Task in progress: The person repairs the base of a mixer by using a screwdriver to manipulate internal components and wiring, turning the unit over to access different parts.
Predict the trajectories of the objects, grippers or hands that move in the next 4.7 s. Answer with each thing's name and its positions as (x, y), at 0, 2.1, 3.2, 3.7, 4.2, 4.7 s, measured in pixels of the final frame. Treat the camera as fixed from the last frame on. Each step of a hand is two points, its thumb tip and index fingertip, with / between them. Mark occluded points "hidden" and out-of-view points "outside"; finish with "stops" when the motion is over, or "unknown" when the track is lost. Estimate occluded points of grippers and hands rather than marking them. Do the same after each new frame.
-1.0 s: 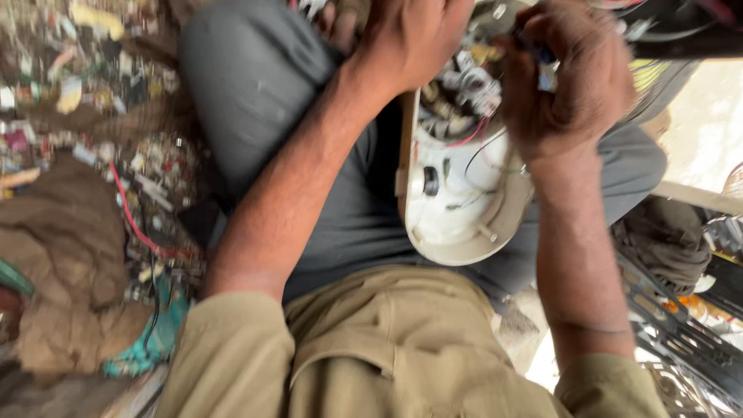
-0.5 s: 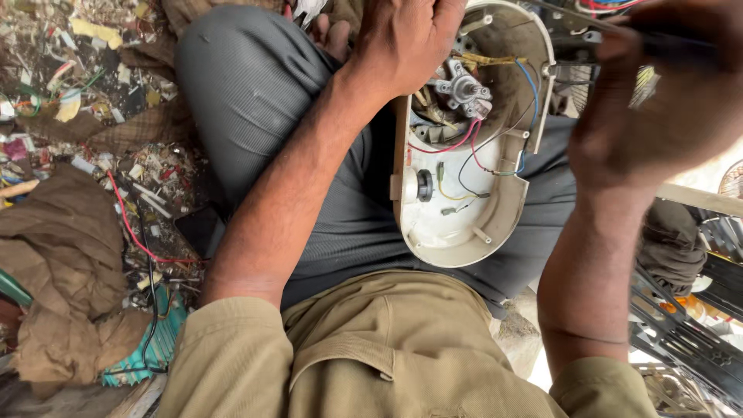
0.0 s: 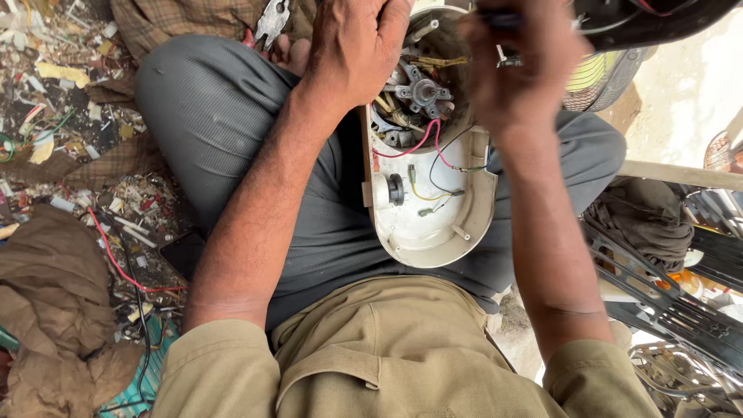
white mixer base with motor and wiring: (432, 134) (430, 138) (434, 144) (473, 131) (493, 99) (432, 124)
blue-handled screwdriver: (490, 19) (437, 52) (442, 61) (449, 71) (431, 65) hidden
left hand: outside/(389, 14) (401, 6)/(389, 17) (408, 4)/(395, 17) (459, 79)/(465, 19) (426, 72)/(442, 37) (419, 87)/(437, 72)
right hand: (464, 21)/(484, 10) (410, 48)/(423, 36) (422, 43)/(437, 31) (439, 92)/(479, 6) (498, 88)/(541, 32) (481, 67)/(473, 62)

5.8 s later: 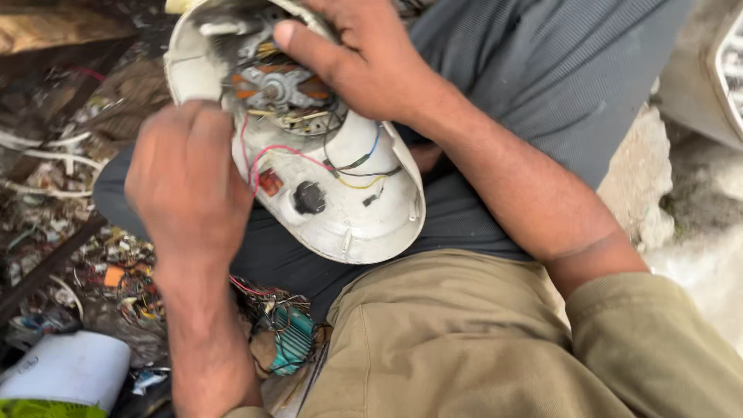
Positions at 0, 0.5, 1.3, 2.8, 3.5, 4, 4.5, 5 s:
white mixer base with motor and wiring: (302, 125) (304, 140) stops
left hand: (230, 131)/(231, 109) (238, 162)/(237, 134) (237, 147)/(236, 131) (251, 163)/(254, 140) (235, 148)/(231, 135) (226, 143)/(223, 133) (220, 139)/(214, 127) (224, 130)/(218, 117)
right hand: (292, 36)/(281, 16) (291, 47)/outside (288, 48)/outside (287, 39)/(282, 34) (285, 43)/(274, 30) (283, 41)/(287, 46) (284, 41)/(291, 46) (283, 42)/(274, 33)

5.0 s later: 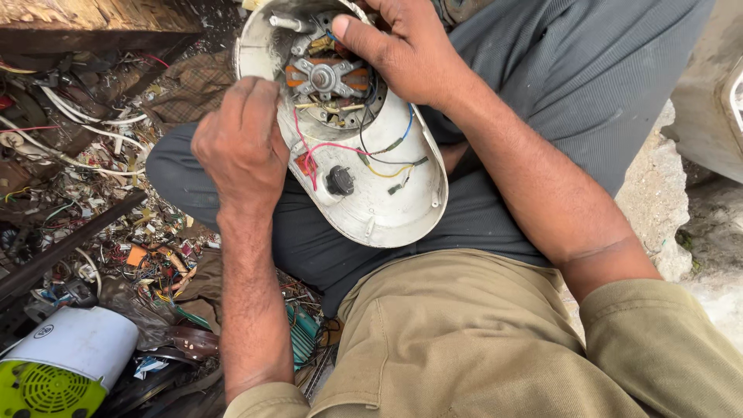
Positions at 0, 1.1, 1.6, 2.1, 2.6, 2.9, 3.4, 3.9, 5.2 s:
left hand: (273, 101)/(270, 88) (273, 107)/(268, 97) (271, 116)/(270, 99) (283, 135)/(282, 113) (286, 131)/(278, 110) (290, 144)/(291, 120) (252, 155)/(253, 159) (252, 160)/(252, 160) (295, 146)/(299, 128)
right hand: (339, 26)/(332, 19) (338, 29)/(338, 29) (339, 30)/(334, 24) (339, 37)/(344, 10) (340, 94)/(320, 50) stops

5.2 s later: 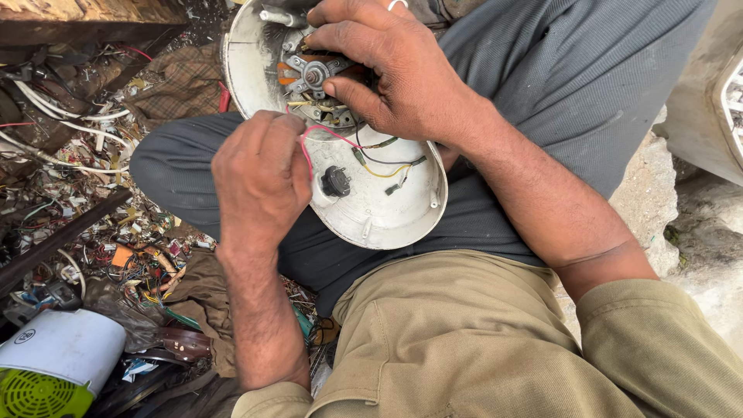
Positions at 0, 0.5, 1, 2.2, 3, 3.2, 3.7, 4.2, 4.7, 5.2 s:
left hand: (290, 144)/(294, 125) (287, 144)/(291, 132) (281, 136)/(284, 125) (290, 129)/(278, 121) (283, 123)/(274, 120) (291, 131)/(285, 127) (290, 138)/(281, 133) (289, 137)/(279, 134) (290, 139)/(278, 137) (297, 137)/(286, 135)

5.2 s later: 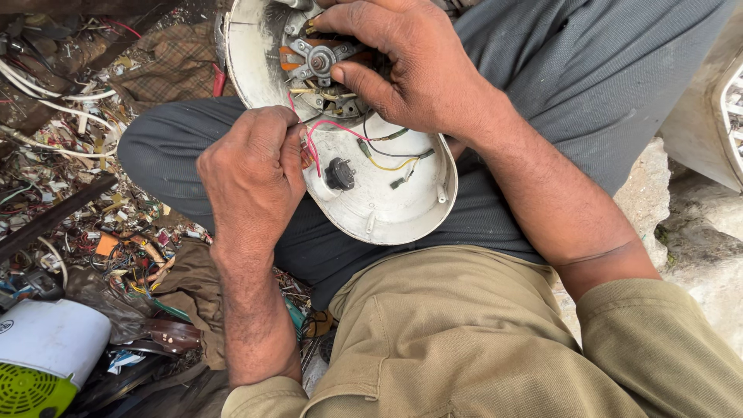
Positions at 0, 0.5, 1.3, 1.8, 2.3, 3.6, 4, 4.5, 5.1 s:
blue-handled screwdriver: (295, 125) hidden hidden (296, 115) (287, 107) (296, 118) (289, 105) hidden hidden
left hand: (302, 126)/(290, 123) (294, 117)/(282, 114) (295, 118)/(284, 116) (296, 116)/(284, 111) (287, 109)/(275, 104) stops

